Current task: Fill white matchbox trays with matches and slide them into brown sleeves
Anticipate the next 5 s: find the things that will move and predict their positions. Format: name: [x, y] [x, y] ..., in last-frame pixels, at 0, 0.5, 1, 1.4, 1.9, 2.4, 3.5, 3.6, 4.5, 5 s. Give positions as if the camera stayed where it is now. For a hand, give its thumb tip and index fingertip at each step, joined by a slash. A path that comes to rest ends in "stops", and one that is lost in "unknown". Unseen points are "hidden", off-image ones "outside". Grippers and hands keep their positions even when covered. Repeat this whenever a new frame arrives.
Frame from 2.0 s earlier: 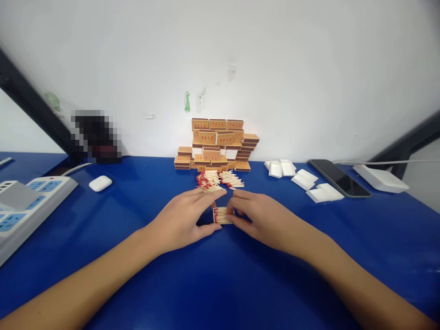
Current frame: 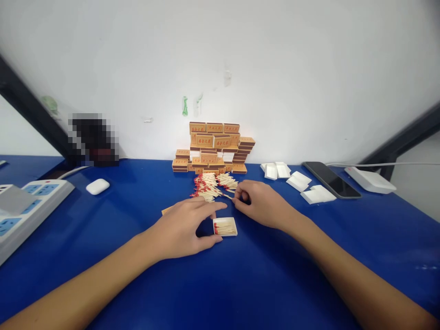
small bunch of red-tipped matches: hidden hidden hidden [240, 194] [238, 187] [227, 195] [238, 204] [236, 208] [221, 219] hidden
left hand: [219, 237]/[227, 208] [218, 235]/[226, 205] [218, 234]/[227, 205] [217, 234]/[226, 204] [217, 234]/[226, 204] [217, 234]/[225, 205] [219, 232]/[226, 201] [219, 232]/[226, 202] [218, 231]/[229, 196] [218, 230]/[225, 196]
right hand: [237, 200]/[240, 203] [247, 200]/[247, 204] [243, 198]/[245, 201] [249, 195]/[251, 199] [243, 188]/[241, 190] [228, 195]/[230, 196] [243, 201]/[247, 209] [241, 205]/[247, 212] [229, 217]/[230, 222] [232, 215]/[232, 217]

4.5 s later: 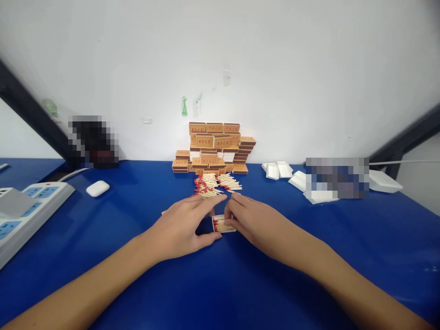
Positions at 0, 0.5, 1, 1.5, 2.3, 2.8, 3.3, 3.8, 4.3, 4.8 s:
small bunch of red-tipped matches: hidden hidden hidden [230, 194] [228, 181] [228, 182] [228, 181] [229, 182] [236, 185] [219, 215]
left hand: [218, 233]/[228, 197] [218, 232]/[225, 198] [218, 234]/[225, 199] [217, 232]/[224, 196] [217, 233]/[225, 197] [217, 232]/[224, 196] [216, 231]/[224, 195] [216, 230]/[224, 194] stops
right hand: [229, 218]/[230, 224] [232, 216]/[232, 219] [235, 197]/[237, 199] [237, 195]/[239, 200] [234, 182]/[228, 181] [236, 181]/[232, 182] [238, 182]/[232, 184] [238, 184]/[235, 188] [245, 184]/[245, 188] [235, 212]/[230, 217]

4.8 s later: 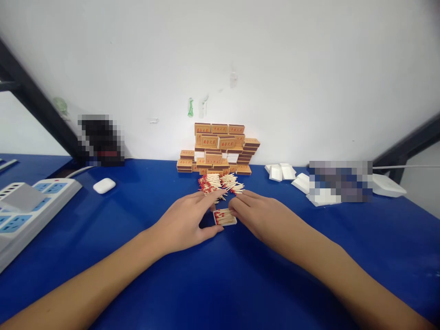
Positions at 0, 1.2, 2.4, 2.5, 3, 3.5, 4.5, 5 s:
left hand: [220, 227]/[227, 191] [219, 227]/[228, 191] [222, 229]/[230, 194] [222, 228]/[230, 194] [222, 228]/[230, 193] [221, 229]/[229, 195] [222, 229]/[221, 209] [222, 229]/[220, 211]
right hand: [240, 212]/[235, 217] [236, 212]/[233, 218] [232, 215]/[231, 220] [230, 216]/[229, 222] [230, 215]/[227, 220] [232, 215]/[228, 220] [246, 193]/[247, 196] [254, 189]/[255, 195]

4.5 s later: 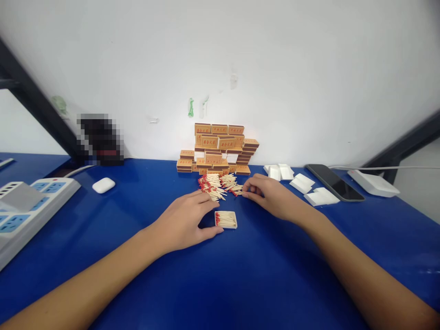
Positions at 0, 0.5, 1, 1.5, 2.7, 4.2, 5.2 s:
small bunch of red-tipped matches: [239, 192] [244, 189] [241, 188] [224, 214] [224, 216] hidden hidden
left hand: [222, 228]/[221, 207] [222, 227]/[220, 209] [222, 227]/[219, 214] [223, 227]/[215, 216] stops
right hand: [245, 192]/[246, 195] [253, 188]/[254, 194] [249, 189]/[252, 194] [234, 214]/[237, 220] [231, 212]/[229, 218] [229, 212]/[233, 216] [231, 212]/[228, 217]

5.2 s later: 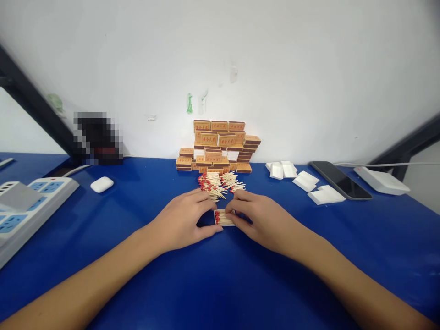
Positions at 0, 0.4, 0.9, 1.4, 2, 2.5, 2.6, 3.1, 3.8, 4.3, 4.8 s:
small bunch of red-tipped matches: hidden hidden hidden [238, 193] [241, 195] [240, 196] [240, 197] [242, 201] [241, 201] [227, 212] [222, 216]
right hand: [231, 211]/[228, 217] [232, 214]/[229, 219] [230, 215]/[230, 220] [246, 191]/[244, 192] [254, 192]/[253, 197] [247, 194]/[248, 198] [248, 194]/[249, 200] [247, 198]/[252, 203] [246, 199]/[249, 205] [237, 208]/[241, 215] [230, 219]/[232, 225]

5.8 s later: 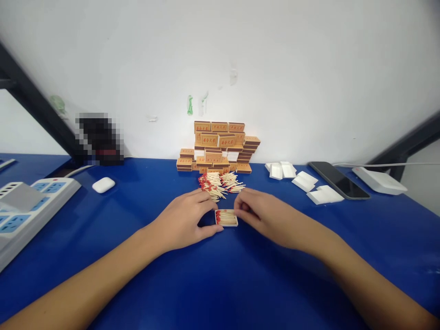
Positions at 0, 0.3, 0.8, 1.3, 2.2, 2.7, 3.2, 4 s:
small bunch of red-tipped matches: hidden hidden [237, 189] [239, 193] [240, 195] [225, 216] [224, 217] hidden
right hand: [238, 209]/[241, 216] [236, 211]/[237, 218] [247, 193]/[243, 192] [241, 195]/[243, 197] [244, 196]/[249, 200] [232, 215]/[232, 220] [229, 217]/[230, 221] [238, 219]/[241, 225]

